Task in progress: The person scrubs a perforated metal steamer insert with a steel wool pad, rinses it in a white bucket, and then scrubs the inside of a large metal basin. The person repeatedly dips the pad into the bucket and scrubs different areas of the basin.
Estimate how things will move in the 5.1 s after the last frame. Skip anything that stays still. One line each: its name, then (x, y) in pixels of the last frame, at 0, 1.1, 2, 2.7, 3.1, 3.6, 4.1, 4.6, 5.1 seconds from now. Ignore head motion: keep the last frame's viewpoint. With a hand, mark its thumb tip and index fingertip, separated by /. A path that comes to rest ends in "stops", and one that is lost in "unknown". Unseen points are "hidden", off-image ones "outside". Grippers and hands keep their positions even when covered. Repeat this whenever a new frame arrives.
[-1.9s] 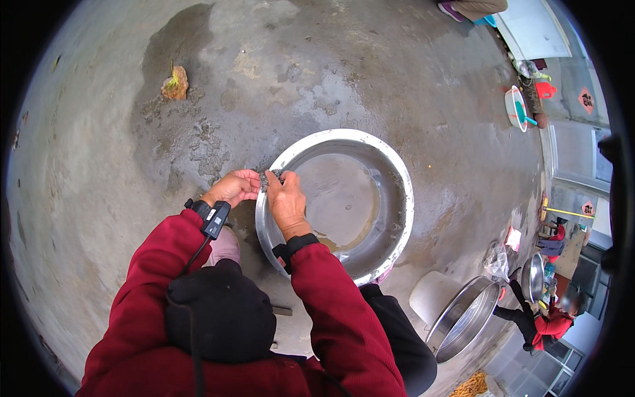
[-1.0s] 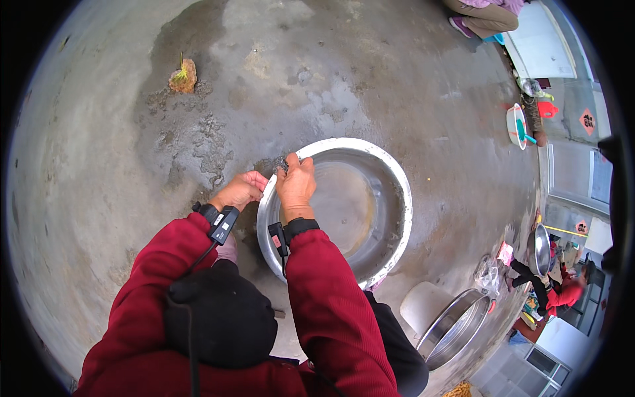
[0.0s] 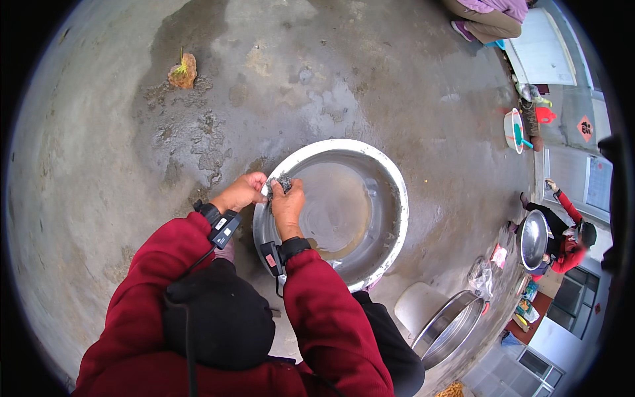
steel wool pad: (282, 185) (279, 187) (294, 172) (283, 175) (303, 163) (301, 164) (266, 177) (335, 200) (261, 198)
left hand: (266, 199)/(269, 188) (266, 202)/(266, 191) (265, 203)/(266, 192) (264, 201)/(264, 190) (264, 201)/(264, 191) (264, 202)/(265, 192) (263, 203)/(265, 191) (263, 204)/(265, 194) (244, 162)/(262, 184)
right hand: (281, 176)/(294, 177) (277, 175)/(290, 179) (283, 172)/(291, 177) (275, 177)/(287, 179) (288, 163)/(301, 169) (294, 160)/(304, 169) (270, 179)/(283, 171) (336, 209)/(341, 199) (266, 205)/(265, 191)

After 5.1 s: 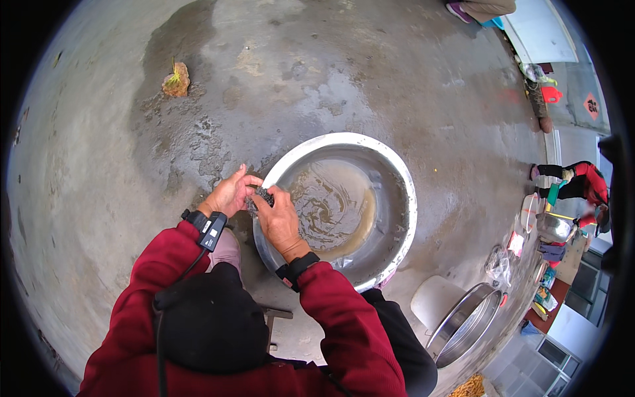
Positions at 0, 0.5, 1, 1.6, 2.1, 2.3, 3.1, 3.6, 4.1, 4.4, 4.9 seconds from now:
steel wool pad: (260, 199) (279, 165) (281, 186) (275, 230) (271, 215) (283, 212) (268, 221) (278, 232) (269, 216) (278, 209) (272, 214)
left hand: (242, 164)/(262, 185) (247, 163)/(265, 186) (268, 194)/(271, 189) stops
right hand: (266, 206)/(264, 191) (282, 176)/(283, 160) (283, 202)/(292, 182) (273, 233)/(276, 217) (275, 219)/(279, 210) (287, 216)/(291, 207) (270, 221)/(271, 213) (280, 233)/(282, 224) (270, 218)/(276, 211) (280, 213)/(287, 206) (271, 219)/(279, 212)

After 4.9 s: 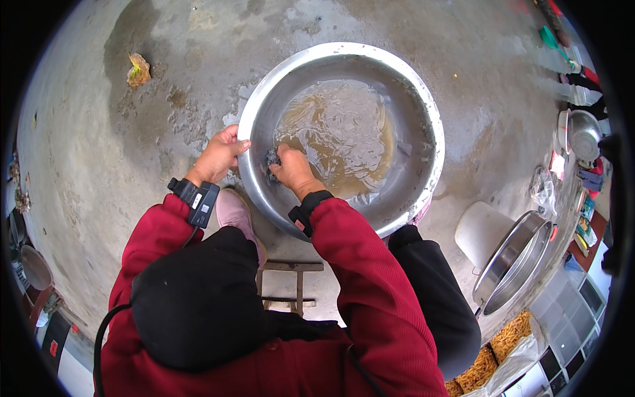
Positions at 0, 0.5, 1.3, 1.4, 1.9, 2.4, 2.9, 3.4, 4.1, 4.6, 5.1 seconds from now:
steel wool pad: (273, 160) (280, 152) (272, 164) (272, 161) (275, 156) (275, 159) (273, 163) (273, 164) (290, 192) (269, 175) (265, 168)
right hand: (273, 166)/(281, 156) (280, 158)/(288, 153) (277, 165)/(282, 155) (275, 163)/(281, 154) (279, 163)/(284, 154) (278, 164)/(284, 153) (274, 164)/(283, 157) (273, 166)/(281, 158) (287, 194)/(287, 183) (276, 182)/(272, 171) (269, 179)/(270, 169)

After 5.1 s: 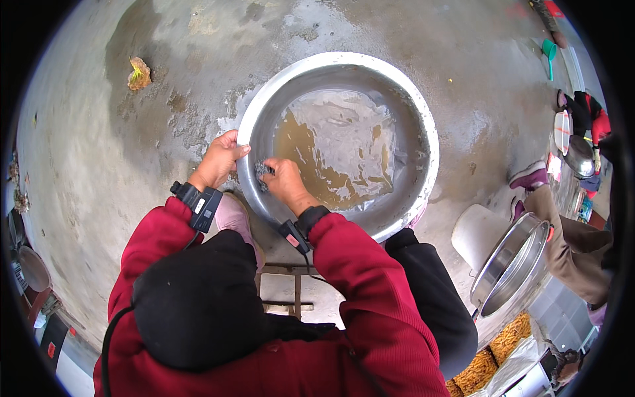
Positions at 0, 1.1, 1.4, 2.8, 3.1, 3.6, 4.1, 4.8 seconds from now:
steel wool pad: (263, 174) (296, 78) (246, 125) (431, 181) (433, 133) (406, 103) (302, 148) (253, 111)
left hand: (249, 148)/(252, 138) (227, 128)/(244, 147) (248, 158)/(251, 148) (271, 101)/(270, 92) (243, 145)/(244, 139) (240, 173)/(246, 161) (241, 178)/(245, 162) (241, 178)/(244, 165)
right hand: (267, 184)/(268, 174) (295, 94)/(294, 81) (250, 139)/(247, 128) (436, 182)/(433, 181) (438, 132)/(435, 134) (403, 103)/(410, 98) (301, 152)/(305, 144) (257, 122)/(258, 106)

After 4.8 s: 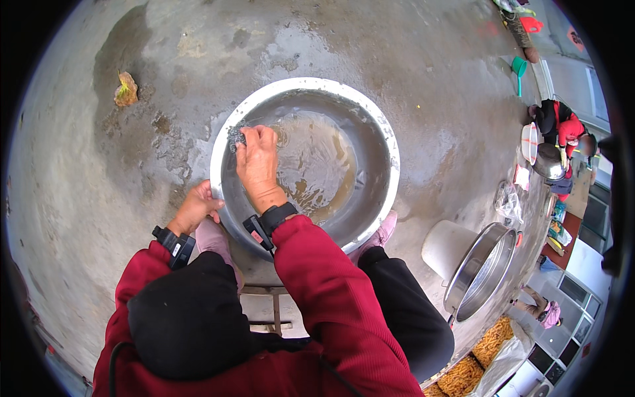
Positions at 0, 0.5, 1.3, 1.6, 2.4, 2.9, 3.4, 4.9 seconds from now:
steel wool pad: (237, 138) (211, 161) (214, 162) (231, 113) (227, 133) (226, 144) (252, 118) (266, 94)
left hand: (222, 202)/(225, 189) (206, 182)/(216, 186) (228, 196)/(228, 186) (229, 197)/(230, 184) (232, 198)/(233, 184) (233, 197)/(234, 182) (233, 198)/(234, 183) (231, 193)/(233, 175)
right hand: (240, 149)/(242, 134) (215, 177)/(212, 163) (222, 165)/(217, 155) (230, 131)/(232, 118) (230, 142)/(232, 130) (231, 142)/(234, 130) (245, 130)/(254, 123) (258, 109)/(260, 96)

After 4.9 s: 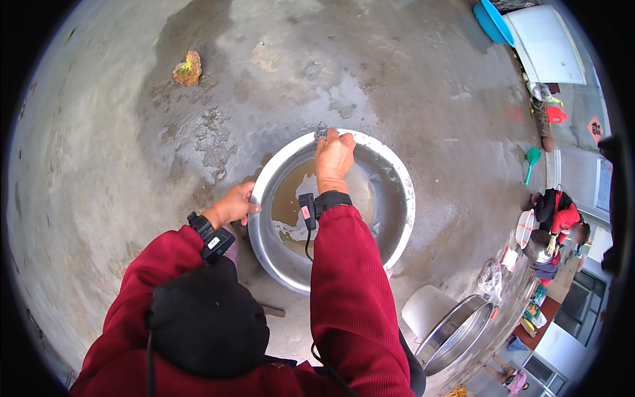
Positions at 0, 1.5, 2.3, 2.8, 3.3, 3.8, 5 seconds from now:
steel wool pad: (322, 133) (283, 167) (281, 168) (277, 208) (268, 215) (267, 188) (261, 212)
right hand: (311, 144)/(317, 133) (288, 159)/(298, 166) (283, 161)/(292, 170) (277, 205)/(282, 200) (273, 214)/(275, 207) (266, 201)/(271, 197) (267, 222)/(265, 213)

